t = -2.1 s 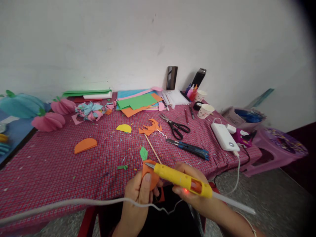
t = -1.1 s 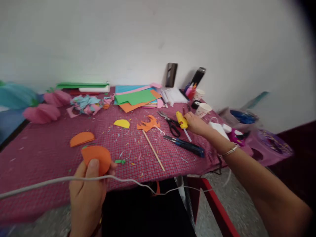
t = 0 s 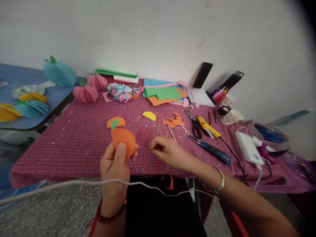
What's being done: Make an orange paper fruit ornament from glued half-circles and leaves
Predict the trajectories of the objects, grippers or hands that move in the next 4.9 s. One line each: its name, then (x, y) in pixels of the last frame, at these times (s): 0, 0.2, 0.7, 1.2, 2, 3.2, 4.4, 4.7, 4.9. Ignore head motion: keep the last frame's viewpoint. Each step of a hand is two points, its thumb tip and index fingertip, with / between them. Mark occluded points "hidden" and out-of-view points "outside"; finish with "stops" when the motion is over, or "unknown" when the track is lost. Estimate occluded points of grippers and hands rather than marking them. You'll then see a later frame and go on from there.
orange paper fruit with green leaf: (123, 142) (145, 147) (180, 161) (196, 164) (184, 171) (187, 172) (185, 167) (191, 165) (192, 165)
small green paper stem: (162, 153) (162, 154) (201, 160) (220, 166) (206, 159) (204, 158) (187, 150) (188, 148) (191, 149)
left hand: (124, 142)/(131, 144) (145, 147)/(150, 147) (184, 161)/(186, 162) (201, 164)/(203, 169) (184, 170)/(181, 186) (189, 171)/(188, 186) (186, 168)/(184, 181) (187, 165)/(186, 170) (188, 165)/(189, 164)
right hand: (155, 151)/(153, 153) (166, 152)/(165, 155) (193, 164)/(192, 155) (214, 173)/(207, 168) (199, 159)/(205, 163) (196, 160)/(205, 161) (204, 157)/(205, 156) (207, 159)/(202, 158) (202, 162)/(202, 164)

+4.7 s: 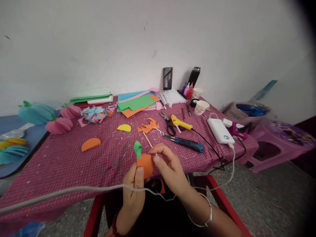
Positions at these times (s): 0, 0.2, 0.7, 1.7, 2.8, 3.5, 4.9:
orange paper fruit with green leaf: (145, 165) (147, 165) (148, 158) (148, 160) (157, 166) (149, 166) (59, 129)
small green paper stem: (139, 151) (142, 151) (145, 140) (145, 141) (166, 150) (142, 151) (42, 122)
left hand: (141, 167)/(149, 171) (143, 166)/(151, 165) (143, 163)/(141, 167) (142, 172)/(143, 175) (145, 162)/(144, 165) (142, 164)/(146, 166) (59, 127)/(57, 128)
right hand: (154, 156)/(151, 157) (151, 160)/(151, 162) (161, 149)/(158, 150) (151, 161)/(153, 162) (151, 155)/(149, 160) (149, 148)/(149, 149) (94, 144)/(94, 146)

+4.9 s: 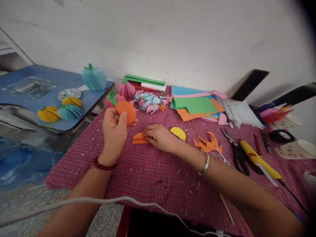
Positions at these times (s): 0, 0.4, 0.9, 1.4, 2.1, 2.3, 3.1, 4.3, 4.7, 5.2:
yellow hot glue gun: (257, 159) (257, 159) (257, 159) (257, 159) (257, 159) (257, 159) (257, 159) (310, 161) (263, 167) (264, 167)
orange paper fruit with green leaf: (126, 112) (134, 119) (163, 130) (211, 143) (200, 142) (200, 141) (208, 140) (210, 150) (214, 154) (217, 155)
small green paper stem: (114, 98) (127, 109) (165, 117) (224, 135) (201, 130) (200, 131) (200, 130) (206, 136) (210, 139) (212, 141)
folded orange paper half-circle: (140, 138) (161, 125) (255, 162) (292, 166) (243, 153) (237, 153) (238, 152) (234, 158) (242, 165) (245, 165)
left hand: (128, 110)/(124, 110) (140, 121)/(139, 118) (172, 137)/(165, 140) (216, 142)/(206, 127) (204, 142)/(196, 142) (205, 145)/(197, 141) (205, 148)/(210, 147) (208, 155)/(209, 163) (212, 160)/(216, 167) (215, 162)/(220, 169)
right hand: (145, 138)/(144, 140) (165, 127)/(166, 131) (227, 155)/(232, 158) (249, 156)/(243, 154) (227, 153)/(228, 160) (223, 155)/(223, 159) (226, 155)/(226, 159) (287, 164)/(283, 159) (264, 175)/(252, 167) (265, 175)/(252, 169)

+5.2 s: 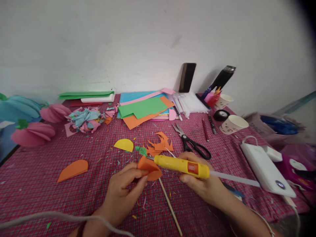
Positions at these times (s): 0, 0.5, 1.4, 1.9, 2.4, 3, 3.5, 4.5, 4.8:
yellow hot glue gun: (181, 166) (182, 167) (184, 169) (186, 169) (186, 169) (193, 168) (184, 175) (187, 176) (192, 170)
orange paper fruit with green leaf: (147, 165) (147, 165) (142, 162) (138, 160) (138, 161) (150, 166) (150, 164) (147, 164) (142, 163)
small green paper stem: (141, 151) (139, 150) (132, 150) (123, 150) (121, 155) (140, 153) (138, 151) (134, 151) (127, 151)
folded orange paper half-circle: (155, 175) (155, 174) (150, 172) (146, 168) (142, 174) (152, 178) (149, 181) (146, 180) (145, 178)
left hand: (144, 175)/(148, 182) (144, 176)/(150, 180) (141, 175)/(147, 176) (136, 174)/(142, 172) (139, 176)/(144, 174) (145, 179)/(152, 181) (144, 180)/(153, 179) (141, 179)/(150, 178) (136, 179)/(144, 177)
right hand: (178, 176)/(178, 169) (179, 178)/(179, 171) (182, 182)/(181, 172) (184, 180)/(182, 172) (185, 181)/(182, 173) (198, 180)/(189, 173) (184, 191)/(182, 178) (188, 191)/(185, 178) (191, 182)/(189, 173)

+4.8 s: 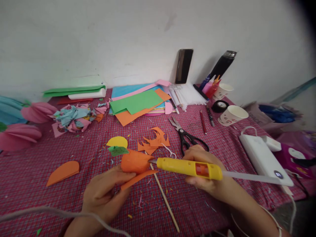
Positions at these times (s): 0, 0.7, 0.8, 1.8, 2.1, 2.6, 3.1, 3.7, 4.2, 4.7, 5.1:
yellow hot glue gun: (188, 168) (207, 132) (205, 133) (210, 137) stops
orange paper fruit with green leaf: (135, 162) (145, 159) (145, 159) (138, 200) (142, 202) (142, 202) (142, 202) (140, 199) stops
small green paper stem: (118, 151) (133, 144) (132, 145) hidden hidden hidden hidden hidden hidden hidden hidden
folded orange paper half-circle: (138, 178) (141, 172) (140, 173) (129, 207) (132, 207) (138, 207) (128, 203) (136, 201) (137, 199) stops
left hand: (129, 180)/(137, 178) (138, 174)/(142, 176) (137, 175)/(142, 177) (126, 207)/(121, 220) unknown
right hand: (186, 183)/(185, 170) (210, 139)/(203, 122) (212, 140)/(203, 125) (166, 194)/(162, 199) (158, 216)/(154, 218) (145, 210)/(155, 226) (157, 213)/(155, 216) (153, 211)/(143, 208) (155, 210)/(145, 208) (158, 208)/(148, 209) (156, 215)/(148, 218)

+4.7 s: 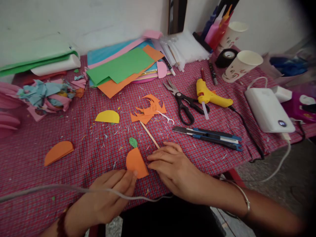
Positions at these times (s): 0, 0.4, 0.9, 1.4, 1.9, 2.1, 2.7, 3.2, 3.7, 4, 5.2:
orange paper fruit with green leaf: (137, 162) (137, 162) (137, 162) (134, 163) (134, 163) (135, 163) (134, 164) (134, 164) (133, 163) (133, 166) (96, 190)
folded orange paper half-circle: (136, 163) (136, 163) (136, 163) (135, 164) (135, 164) (136, 164) (135, 164) (135, 164) (134, 163) (134, 165) (97, 188)
left hand: (126, 189)/(136, 181) (126, 188)/(136, 182) (128, 187)/(136, 182) (130, 187)/(137, 183) (129, 186)/(137, 183) (128, 185)/(137, 183) (129, 186)/(139, 182) (129, 185)/(140, 181) (129, 185)/(138, 182) (122, 166)/(122, 167) (97, 178)/(84, 176)
right hand: (157, 168)/(147, 171) (156, 174)/(149, 177) (157, 171)/(146, 172) (154, 174)/(146, 177) (153, 172)/(146, 175) (148, 176)/(152, 175) (146, 175)/(151, 173) (146, 173)/(144, 171) (147, 175)/(144, 174) (148, 173)/(145, 175) (141, 184)/(138, 184)

